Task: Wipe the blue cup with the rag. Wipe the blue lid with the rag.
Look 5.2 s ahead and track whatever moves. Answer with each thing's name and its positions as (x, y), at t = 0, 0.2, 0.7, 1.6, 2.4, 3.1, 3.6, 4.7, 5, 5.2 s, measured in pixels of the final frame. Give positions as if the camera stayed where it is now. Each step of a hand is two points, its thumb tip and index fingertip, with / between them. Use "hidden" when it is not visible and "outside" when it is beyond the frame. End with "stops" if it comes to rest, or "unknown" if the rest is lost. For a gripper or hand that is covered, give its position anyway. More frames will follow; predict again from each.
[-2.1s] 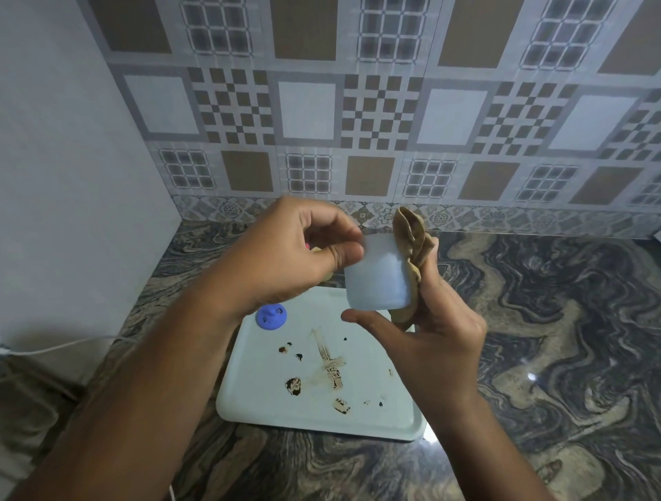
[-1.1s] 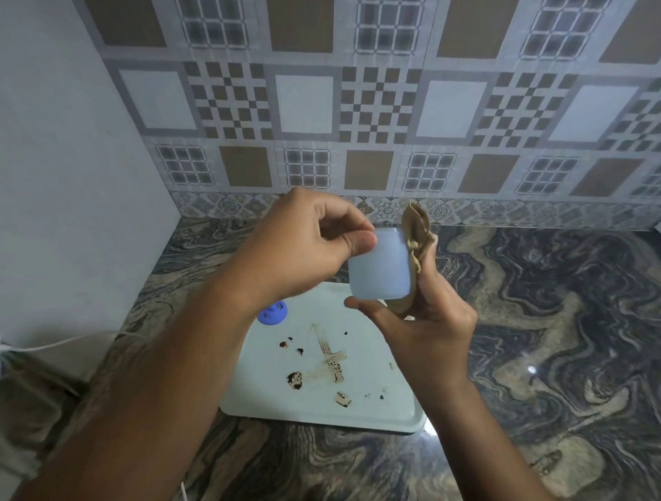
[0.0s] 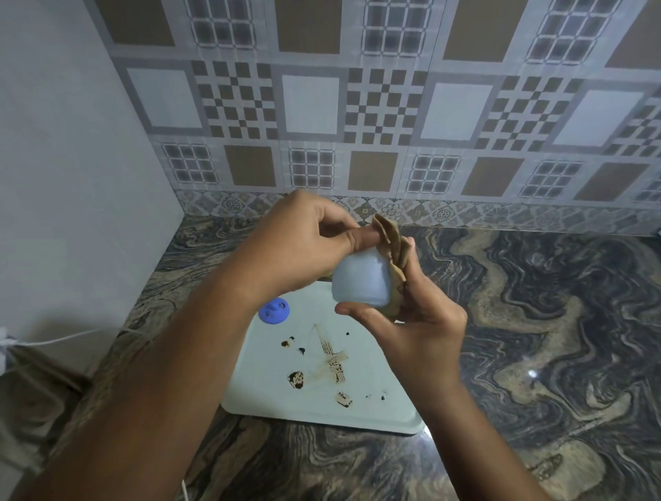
translucent blue cup: (362, 277) (377, 259) (382, 254) (380, 251) (369, 257) (330, 247) (351, 261) (343, 255) stops
tan rag: (393, 260) (416, 248) (422, 243) (417, 241) (405, 247) (382, 255) (367, 244) (316, 285) (291, 317) (289, 322)
left hand: (385, 230)/(372, 240) (358, 229)/(365, 230) (366, 235)/(372, 230) (360, 229)/(366, 226) (362, 228)/(373, 218) (318, 235)/(324, 236) (344, 269)/(340, 279) (277, 288)/(279, 274) (270, 324)/(274, 295) (264, 322)/(277, 305)
right hand: (349, 297)/(401, 242) (364, 301)/(408, 244) (363, 299)/(405, 245) (368, 291)/(406, 238) (352, 290)/(405, 235) (389, 276)/(389, 259) (381, 250)/(384, 238) (332, 292)/(333, 278) (308, 324)/(310, 306) (305, 333)/(305, 312)

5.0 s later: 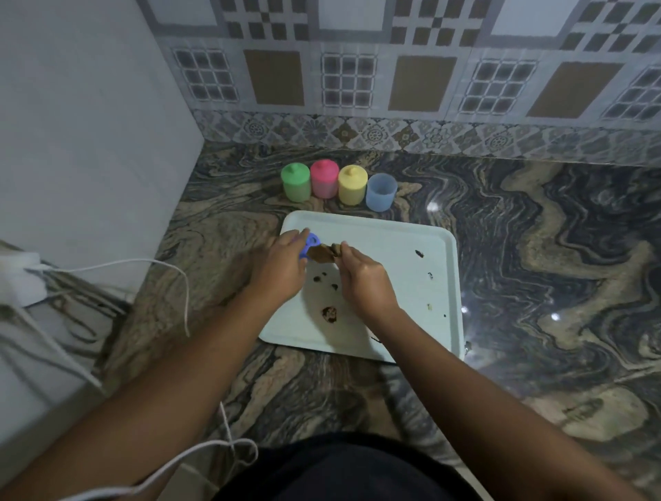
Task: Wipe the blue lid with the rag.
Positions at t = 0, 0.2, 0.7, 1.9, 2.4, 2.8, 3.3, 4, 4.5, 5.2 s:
blue lid with knob: (309, 244) (310, 243) (310, 241) (369, 207) (361, 210) (364, 214) (365, 214) (371, 207) (369, 207) (376, 209)
tan rag: (324, 253) (321, 258) (327, 254) (386, 182) (386, 189) (388, 187) (388, 190) (399, 184) (397, 184) (402, 186)
left hand: (302, 259)/(305, 229) (295, 257)/(309, 240) (300, 239)/(305, 235) (365, 214)/(358, 175) (361, 226)/(366, 193) (356, 230)/(349, 190) (348, 206)/(361, 188) (367, 213)/(386, 206) (357, 209)/(383, 204) (352, 194)/(383, 202)
right hand: (343, 261)/(344, 242) (339, 270)/(339, 248) (348, 262)/(348, 243) (409, 201)/(406, 170) (383, 223)/(386, 200) (399, 214)/(396, 193) (401, 217)/(397, 200) (410, 205)/(404, 187) (407, 209)/(401, 191) (411, 205)/(403, 192)

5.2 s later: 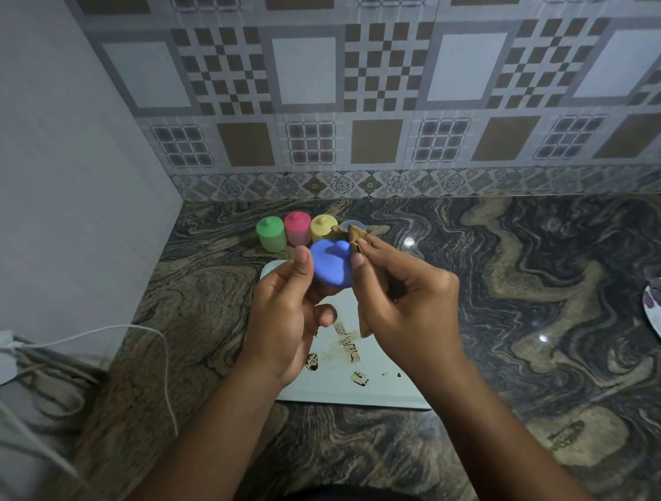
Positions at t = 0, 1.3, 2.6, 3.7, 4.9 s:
blue lid with knob: (333, 262) (327, 264) (336, 270) (324, 266) (328, 275)
left hand: (309, 252)/(339, 255) (314, 265)/(340, 254) (317, 273)/(334, 263) (299, 257)/(332, 259) (298, 261)/(334, 262)
right hand: (363, 256)/(356, 244) (354, 256)/(347, 255) (363, 248)/(354, 257) (358, 252)/(350, 241) (357, 254)/(346, 252)

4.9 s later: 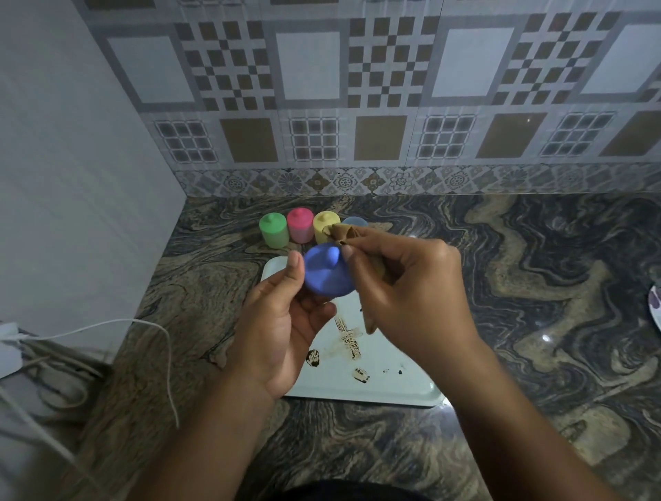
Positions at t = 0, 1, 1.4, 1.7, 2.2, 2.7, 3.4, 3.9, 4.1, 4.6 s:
blue lid with knob: (329, 271) (316, 258) (311, 249) (317, 257) (330, 259) (326, 255) (314, 248) (312, 259) (311, 259) (321, 261)
tan rag: (346, 237) (344, 258) (341, 261) (347, 253) (354, 246) (351, 248) (346, 252) (342, 253) (339, 260) (352, 240)
left hand: (300, 256)/(335, 257) (294, 254)/(316, 249) (303, 258)/(323, 243) (296, 252)/(328, 249) (330, 275)/(343, 267) (336, 274)/(351, 264) (291, 250)/(317, 237) (278, 246)/(327, 242) (294, 251)/(327, 245) (305, 267)/(328, 267)
right hand: (359, 250)/(348, 248) (360, 250)/(341, 238) (349, 244)/(345, 233) (354, 239)/(352, 230) (368, 234)/(357, 237) (361, 242)/(354, 250) (357, 238)/(349, 230) (354, 240)/(343, 235) (353, 241)/(347, 230) (362, 230)/(357, 219)

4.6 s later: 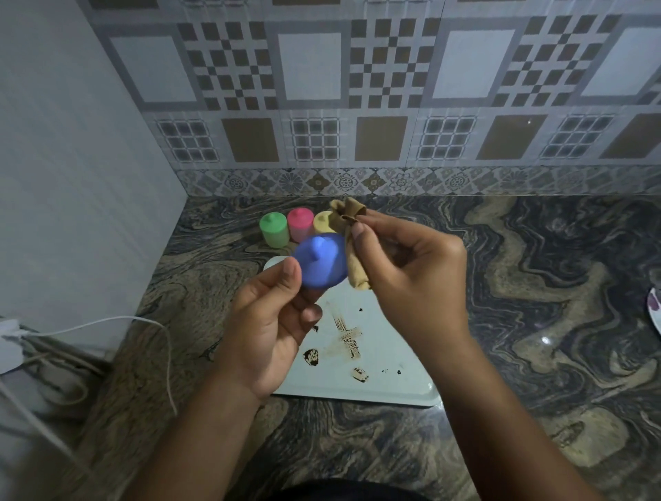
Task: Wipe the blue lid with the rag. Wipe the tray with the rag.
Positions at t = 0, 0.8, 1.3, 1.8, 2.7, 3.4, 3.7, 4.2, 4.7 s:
blue lid with knob: (320, 260) (327, 272) (321, 259) (353, 221) stops
tan rag: (351, 240) (355, 273) (370, 236) (389, 219) (392, 224) (386, 246) (362, 252) (335, 248) (344, 262)
left hand: (304, 266)/(328, 266) (333, 267)/(326, 255) (315, 249)/(313, 248) (349, 213)/(346, 211) (355, 224)/(359, 216) (372, 252)/(370, 247) (340, 241)/(342, 243) (317, 230)/(320, 231) (320, 247)/(327, 233)
right hand: (362, 229)/(356, 218) (359, 255)/(357, 240) (373, 262)/(371, 243) (393, 238)/(388, 222) (398, 239)/(394, 227) (396, 226)/(397, 227) (381, 251)/(387, 234) (335, 264)/(361, 221) (356, 222)/(347, 235)

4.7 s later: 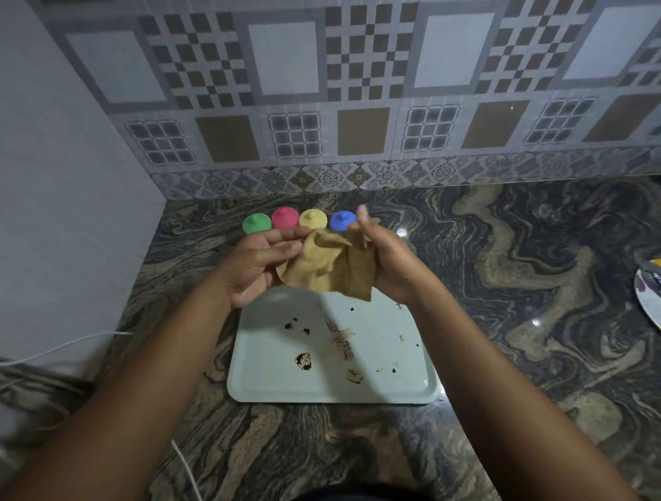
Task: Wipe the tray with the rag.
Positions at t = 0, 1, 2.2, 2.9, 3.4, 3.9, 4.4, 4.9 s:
tan rag: (330, 263) (332, 286) (346, 288) (343, 294) (299, 308) (384, 326) (343, 347) (339, 341)
left hand: (304, 250)/(312, 234) (306, 271)/(289, 236) (322, 275)/(321, 271) (279, 291)/(275, 272) (247, 309)/(245, 277) stops
right hand: (340, 223)/(332, 236) (346, 239)/(344, 240) (366, 278)/(368, 278) (352, 308)/(353, 281) (284, 309)/(301, 283) (371, 321)/(399, 300) (326, 346)/(351, 313) (319, 344)/(340, 312)

